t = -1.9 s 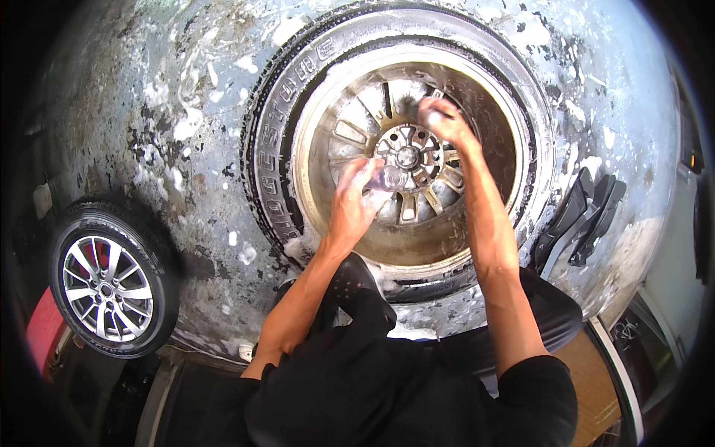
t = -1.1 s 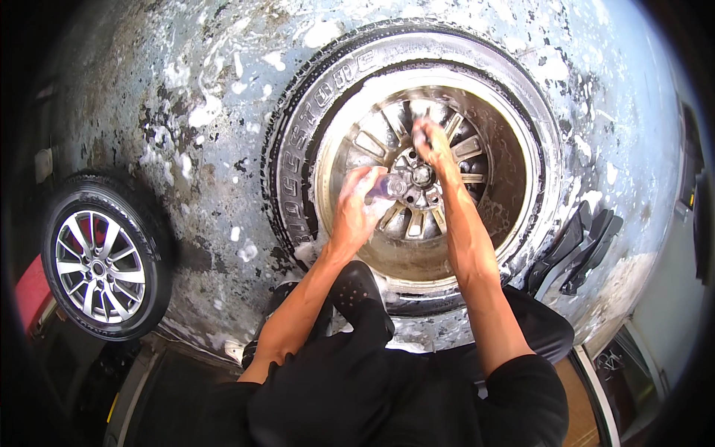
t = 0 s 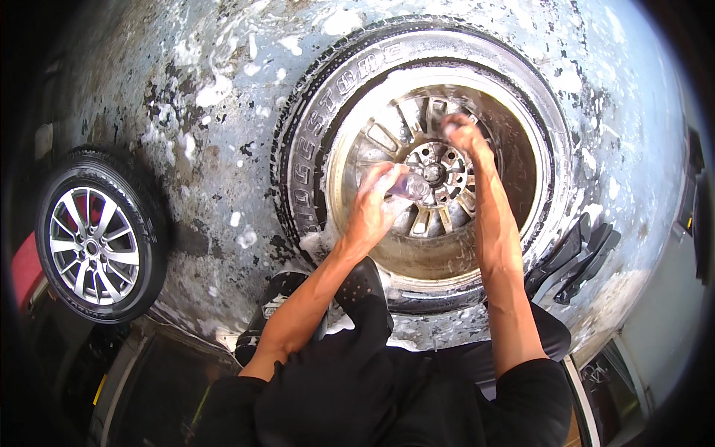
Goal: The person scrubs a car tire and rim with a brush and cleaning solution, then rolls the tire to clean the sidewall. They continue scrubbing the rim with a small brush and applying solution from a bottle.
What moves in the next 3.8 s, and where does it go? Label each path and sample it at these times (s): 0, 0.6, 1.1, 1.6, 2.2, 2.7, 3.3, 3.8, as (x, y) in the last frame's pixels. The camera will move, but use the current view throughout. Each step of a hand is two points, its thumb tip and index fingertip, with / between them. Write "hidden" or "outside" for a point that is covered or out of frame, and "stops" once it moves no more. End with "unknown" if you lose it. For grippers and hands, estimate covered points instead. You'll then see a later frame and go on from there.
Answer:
small clear bottle of purple cleaner: (404, 186) (402, 183) (379, 177) (361, 159) (377, 146) (387, 131) (381, 112) (372, 106)
small black detailing brush: (456, 124) (447, 115) (488, 140) (414, 115) (397, 140) (494, 159) (469, 130) (461, 126)
left hand: (406, 197)/(405, 172) (406, 197)/(401, 169) (390, 188)/(379, 158) (380, 172)/(372, 142) (388, 162)/(379, 133) (390, 144)/(389, 113) (371, 129)/(374, 97) (356, 121)/(364, 87)
right hand: (443, 122)/(439, 120) (443, 115)/(438, 114) (499, 151)/(499, 150) (433, 114)/(432, 109) (404, 137)/(390, 135) (492, 148)/(482, 141) (467, 117)/(453, 115) (458, 113)/(447, 113)

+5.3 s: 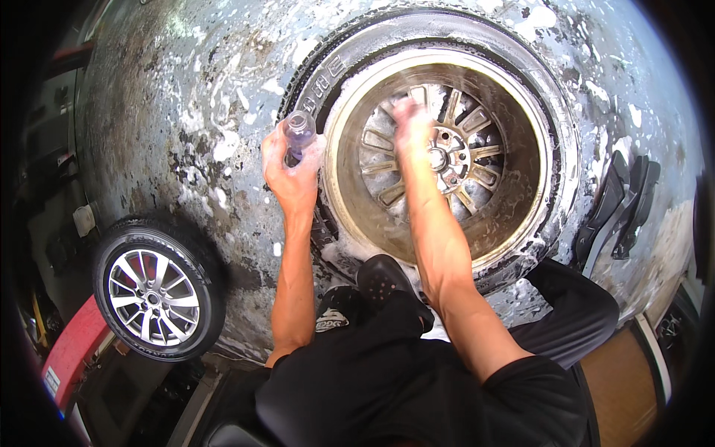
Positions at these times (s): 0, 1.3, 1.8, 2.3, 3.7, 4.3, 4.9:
small clear bottle of purple cleaner: (298, 132) (334, 144) (303, 178) (339, 179) (349, 183) (364, 185) (352, 184)
small black detailing brush: (407, 108) (404, 129) (500, 102) (529, 191) (514, 165) (503, 173) (537, 154)
left hand: (318, 141)/(292, 120) (361, 152)/(332, 129) (371, 164)/(341, 140) (407, 172)/(384, 143) (418, 179)/(396, 148) (424, 186)/(405, 155) (420, 176)/(397, 146)
right hand: (416, 106)/(407, 99) (402, 125)/(410, 125) (514, 132)/(500, 115) (535, 192)/(533, 180) (506, 185)/(508, 179) (500, 184)/(501, 177) (535, 176)/(535, 170)

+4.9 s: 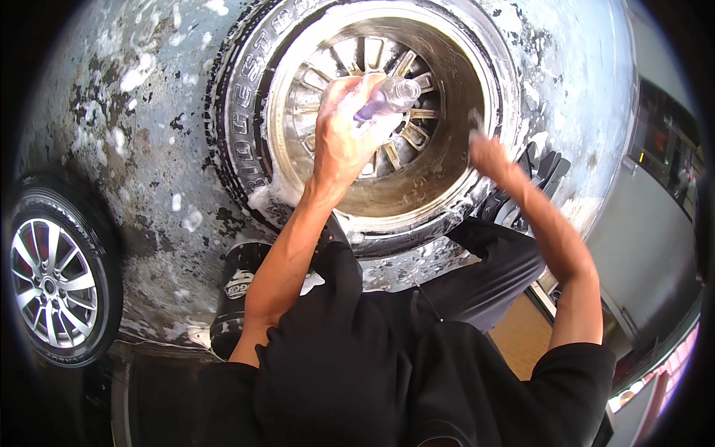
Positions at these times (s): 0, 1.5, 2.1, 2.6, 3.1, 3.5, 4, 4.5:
black tire with bronze-stained alloy rim: (365, 110) (365, 110) (365, 110) (365, 110) (365, 110) (374, 114) (429, 117) outside
small clear bottle of purple cleaner: (387, 98) (354, 441) (337, 324) (327, 292) (325, 291) (325, 291) (325, 291) hidden
small black detailing brush: (476, 130) (479, 188) (362, 289) (387, 241) hidden hidden hidden hidden
left hand: (395, 119)/(382, 83) (323, 346)/(289, 353) (337, 291)/(325, 297) (331, 269)/(317, 275) (343, 234)/(344, 225) (348, 206)/(354, 188) (332, 283)/(330, 253) outside/(129, 151)
right hand: (470, 147)/(470, 142) (464, 193)/(452, 186) (367, 290)/(350, 292) (390, 248)/(377, 236) (455, 160)/(436, 157) (466, 186)/(448, 187) (495, 171)/(467, 172) (570, 12)/outside

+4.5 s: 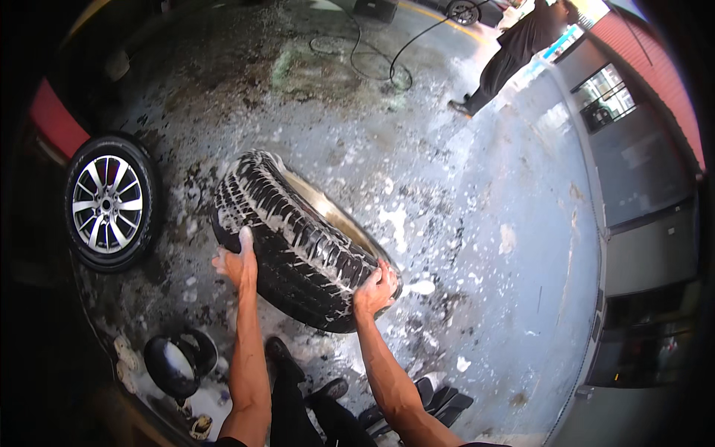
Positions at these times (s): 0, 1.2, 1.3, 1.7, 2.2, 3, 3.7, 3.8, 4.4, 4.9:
black tire with bronze-stained alloy rim: (307, 241) (320, 164) (315, 164) (311, 154) (308, 141) (304, 134) (306, 138) stops
left hand: (246, 227)/(218, 248) (321, 147)/(294, 133) (318, 147)/(293, 129) (315, 107)/(293, 97) (321, 119)/(314, 99) (321, 110)/(314, 92) (329, 106)/(318, 89) (326, 106)/(316, 89) (324, 94)/(317, 88) (335, 100)/(324, 82)
right hand: (376, 268)/(379, 258) (358, 152)/(369, 161) (350, 145)/(363, 155) (338, 165)/(362, 149) (328, 119)/(348, 108) (332, 109)/(351, 108) (336, 107)/(353, 105) (335, 105)/(352, 106) (334, 103)/(355, 105) (340, 107)/(357, 110)

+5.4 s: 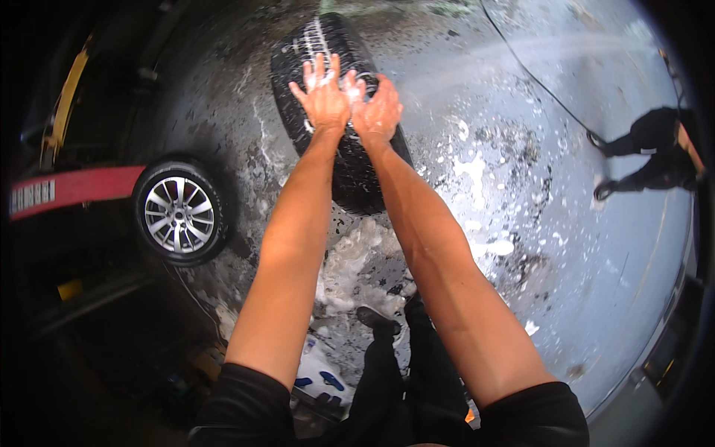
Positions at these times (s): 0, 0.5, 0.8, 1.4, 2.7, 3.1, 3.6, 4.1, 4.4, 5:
black tire with bronze-stained alloy rim: (341, 114) (349, 116) (350, 116) (352, 115) (345, 138) (348, 137) (348, 144) (335, 158) (327, 171) (283, 219)
left hand: (359, 78)/(335, 55) (335, 87)/(314, 64) (340, 91)/(320, 66) (346, 90)/(327, 63) (334, 122)/(318, 96) (317, 153)/(305, 129) (311, 169)/(300, 151) (301, 165)/(273, 141) (281, 193)/(262, 171) (248, 261)/(232, 243)
right hand: (358, 84)/(381, 77) (340, 92)/(361, 83) (343, 96)/(365, 87) (350, 95)/(372, 87) (341, 133)/(368, 120) (325, 165)/(356, 149) (334, 202)/(368, 184) (310, 246)/(342, 222) (310, 261)/(326, 239) (264, 160)/(264, 124)

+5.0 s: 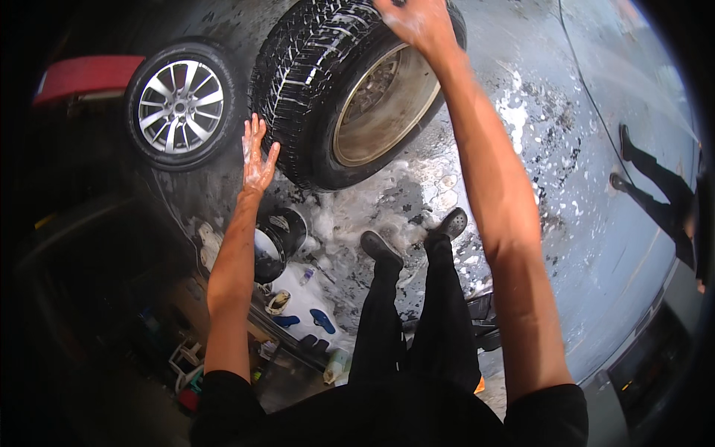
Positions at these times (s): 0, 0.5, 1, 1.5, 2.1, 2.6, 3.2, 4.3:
black tire with bronze-stained alloy rim: (352, 87) (313, 103) (315, 120) (304, 105) (300, 98) (317, 99) (312, 104) (312, 104)
left hand: (279, 143)/(263, 117) (215, 121)/(217, 121) (230, 125)/(244, 135) (229, 97)/(238, 113) (232, 87)/(241, 93) (230, 85)/(230, 85) (274, 160)/(249, 164) (323, 270)/(316, 282)
right hand: (372, 4)/outside (266, 63)/(258, 57) (315, 80)/(325, 95) (262, 79)/(271, 83) (244, 85)/(272, 73) (254, 76)/(278, 70) (427, 108)/(416, 95) (333, 263)/(330, 266)

